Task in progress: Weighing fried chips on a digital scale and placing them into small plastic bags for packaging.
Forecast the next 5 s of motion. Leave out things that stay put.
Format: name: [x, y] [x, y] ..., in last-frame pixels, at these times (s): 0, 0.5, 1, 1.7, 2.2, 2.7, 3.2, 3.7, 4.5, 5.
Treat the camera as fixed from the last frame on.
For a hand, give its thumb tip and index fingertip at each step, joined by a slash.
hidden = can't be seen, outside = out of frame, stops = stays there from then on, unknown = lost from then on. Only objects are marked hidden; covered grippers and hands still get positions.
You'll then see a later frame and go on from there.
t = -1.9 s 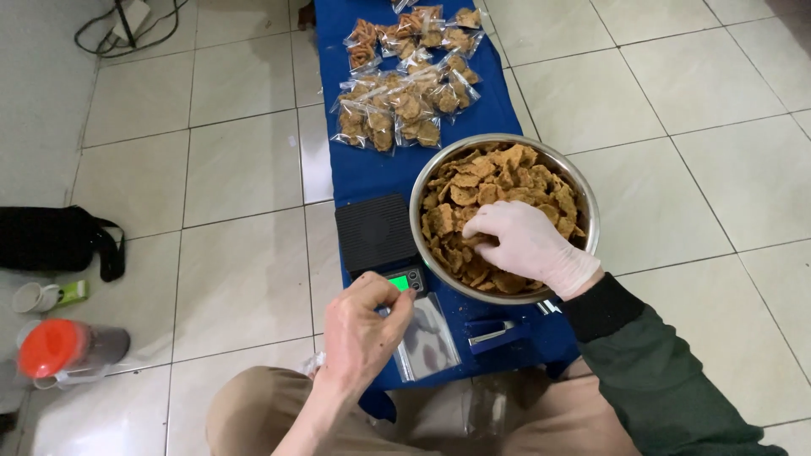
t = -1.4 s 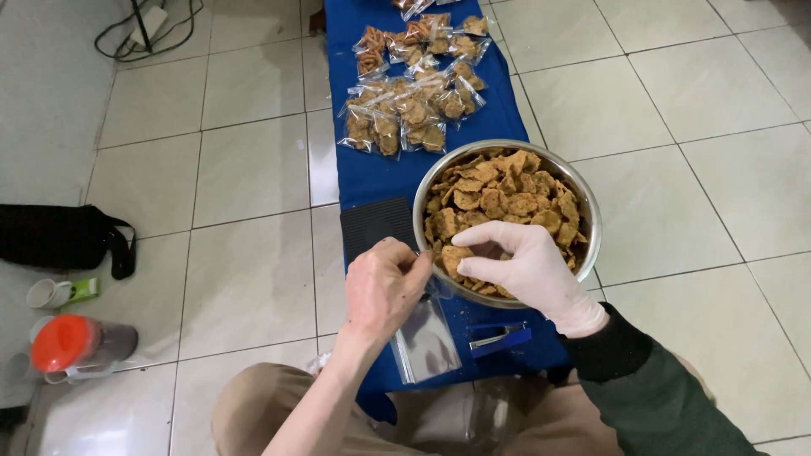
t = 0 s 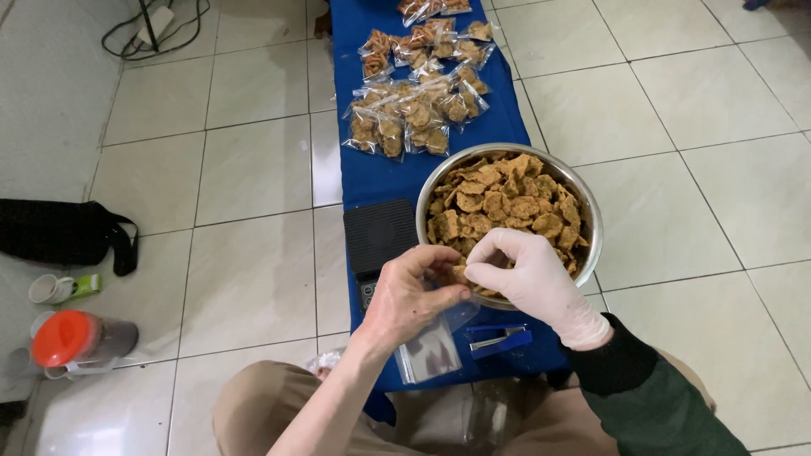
small clear plastic bag: [454, 299] [461, 305] [457, 293] [465, 293] [461, 297] [462, 306] [440, 304] [395, 290] [400, 291] [418, 288]
round fried chip: [460, 272] [458, 305] [459, 300] [465, 305] [465, 306] [464, 309] [437, 305] [386, 298] [396, 297] [418, 290]
fried chip: hidden hidden hidden hidden hidden hidden hidden hidden [448, 221] [472, 249]
left hand: [476, 296]/[462, 262] [470, 288]/[449, 242] [473, 327]/[471, 287] [479, 333]/[474, 290] [478, 325]/[472, 279] [487, 333]/[482, 293] [461, 324]/[455, 293] [409, 311]/[401, 281] [421, 309]/[412, 283] [440, 300]/[431, 274]
right hand: [471, 275]/[469, 271] [463, 286]/[460, 284] [479, 304]/[470, 289] [481, 308]/[482, 304] [475, 320]/[470, 307] [478, 305]/[473, 306] [472, 287]/[452, 273] [441, 216]/[451, 224] [461, 220]/[459, 223] [486, 249]/[483, 244]

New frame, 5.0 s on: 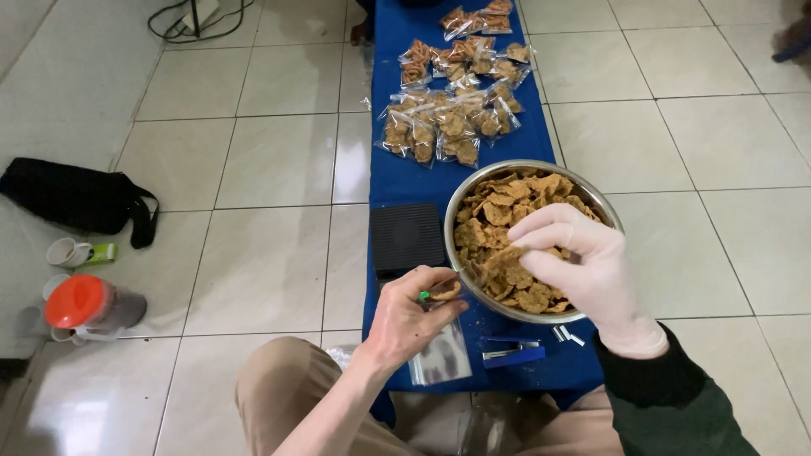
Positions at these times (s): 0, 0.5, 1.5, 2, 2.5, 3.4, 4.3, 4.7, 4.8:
small clear plastic bag: [444, 290] [468, 299] [464, 311] [420, 271] [406, 256] [442, 266] [461, 293] [460, 284] [461, 285]
fried chip: [506, 257] [482, 284] hidden hidden hidden hidden hidden hidden hidden
curled fried chip: hidden hidden hidden hidden hidden [512, 229] [483, 289] hidden hidden
left hand: [464, 305]/[458, 278] [489, 324]/[488, 292] [482, 335]/[483, 318] [430, 287]/[433, 263] [414, 270]/[414, 245] [454, 291]/[455, 246] [463, 321]/[472, 285] [465, 313]/[473, 279] [466, 314]/[474, 280]
right hand: [519, 259]/[518, 253] [499, 275]/[503, 283] [481, 323]/[474, 320] [600, 211]/[594, 190] [565, 198]/[543, 182] [539, 237]/[530, 220] [492, 283]/[484, 285] [504, 287]/[490, 268] [496, 291]/[482, 278]

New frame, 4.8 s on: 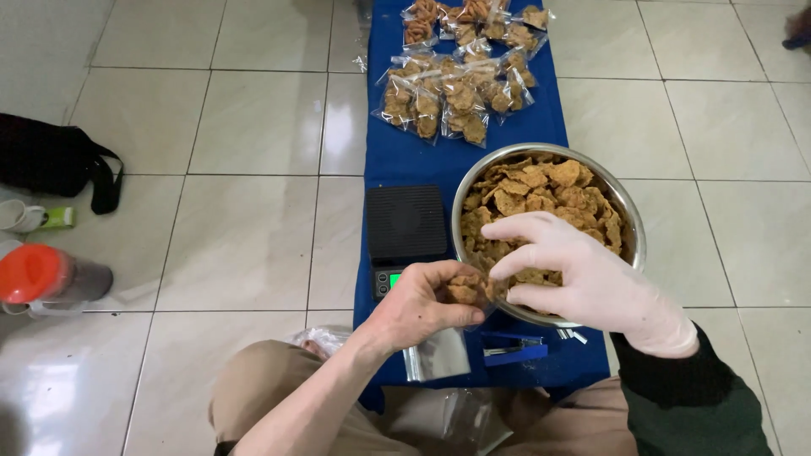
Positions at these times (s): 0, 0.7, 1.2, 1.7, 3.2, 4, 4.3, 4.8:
small clear plastic bag: [473, 289] [475, 285] [469, 286] [473, 291] [475, 305] [394, 218] stops
left hand: [478, 322]/[487, 283] [478, 311]/[485, 273] [479, 315]/[484, 273] [482, 316]/[485, 273] [467, 287]/[464, 275] [356, 214]/[355, 214] [357, 220]/[358, 220] [342, 204]/[344, 218]
right hand: [516, 301]/[501, 285] [519, 283]/[514, 270] [506, 282]/[503, 282] [501, 288]/[484, 277] [478, 284]/[471, 278] [544, 250]/[539, 234] [542, 257]/[536, 242] [539, 256]/[535, 241]

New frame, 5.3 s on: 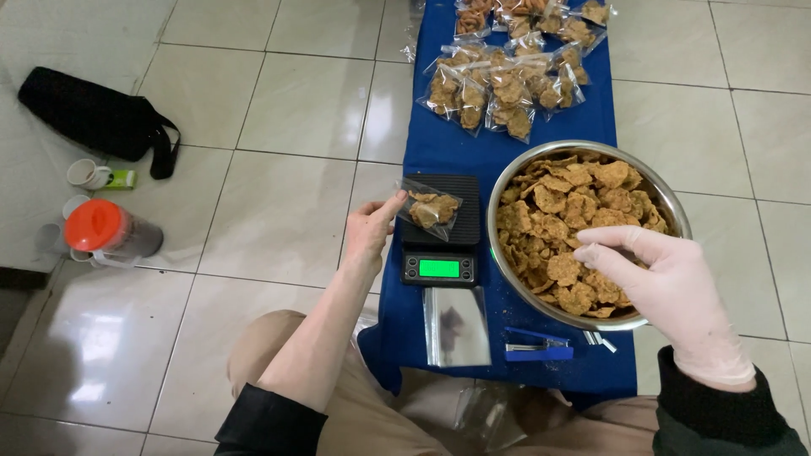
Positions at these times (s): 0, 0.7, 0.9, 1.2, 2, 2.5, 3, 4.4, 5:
small clear plastic bag: [430, 210] [419, 199] [459, 227] [519, 282] [466, 235] [513, 277] [519, 283] [536, 283] [543, 286]
small fried chip piece: hidden hidden hidden hidden hidden [576, 273] [545, 281] hidden hidden
left hand: [402, 196]/[398, 210] [395, 193]/[396, 196] [433, 218]/[434, 216] [504, 264]/[508, 257] [471, 251]/[468, 216] [509, 306]/[519, 263] [516, 310]/[526, 269] [540, 245]/[532, 228] [530, 248]/[537, 239]
right hand: [586, 258]/[583, 244] [611, 252]/[609, 237] [574, 260]/[571, 238] [526, 275]/[531, 253] [548, 258]/[553, 259] [589, 282]/[591, 271] [566, 287]/[555, 268] [562, 268]/[560, 231] [574, 264]/[577, 250]

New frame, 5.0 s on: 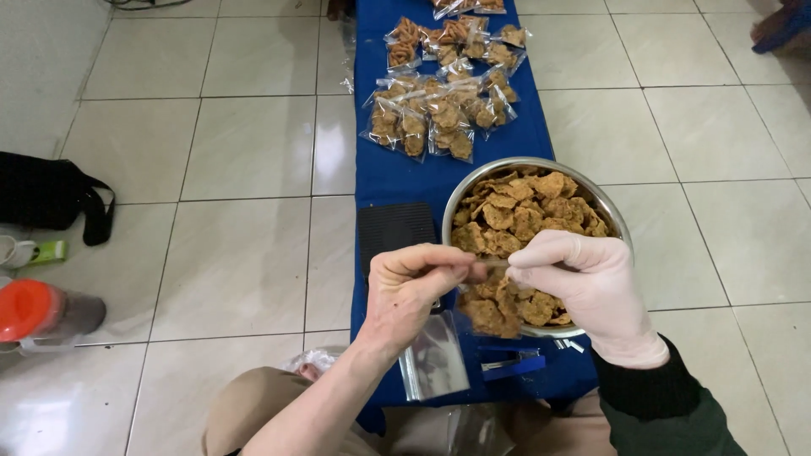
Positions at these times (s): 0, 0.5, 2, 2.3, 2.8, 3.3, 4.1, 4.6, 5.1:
small clear plastic bag: [490, 299] [494, 300] [505, 302] [505, 299] [501, 297] [489, 313] [436, 317] [454, 321] [469, 325]
blue stapler: [513, 364] [513, 364] [513, 364] [513, 364] [513, 364] [513, 364] [494, 365] [537, 377] [509, 331]
left hand: [470, 266]/[476, 256] [474, 278]/[473, 264] [470, 272]/[483, 278] [477, 280]/[482, 279] [496, 285]/[496, 277] [480, 297]/[485, 291] [432, 298]/[443, 293] [454, 314]/[460, 315] [459, 324]/[459, 325]
right hand: [514, 274]/[514, 261] [514, 282]/[510, 272] [525, 278]/[522, 270] [522, 277]/[520, 252] [507, 282]/[507, 262] [510, 290]/[506, 269] [497, 385]/[491, 337] [537, 408]/[510, 350] [512, 346]/[492, 305]

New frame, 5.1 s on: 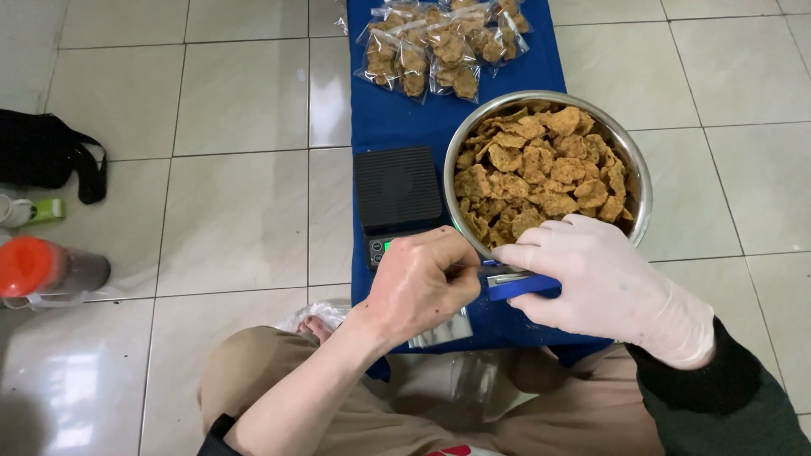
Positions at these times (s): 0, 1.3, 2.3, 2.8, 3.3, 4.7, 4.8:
small clear plastic bag: [476, 276] hidden [481, 278] [488, 279] [485, 274] [463, 260] [479, 263]
blue stapler: [520, 281] [500, 285] [519, 282] [520, 286] [513, 282] [503, 315] [503, 315]
left hand: [465, 276]/[465, 276] [475, 286]/[468, 287] [470, 270]/[475, 275] [480, 279]/[489, 280] [473, 278]/[481, 273] [442, 240]/[453, 231] [453, 249]/[466, 240]
right hand: [523, 297]/[501, 254] [513, 294]/[515, 279] [506, 297]/[506, 265] [506, 300]/[510, 271] [512, 296]/[505, 264] [511, 293]/[510, 240] [506, 288]/[501, 244]

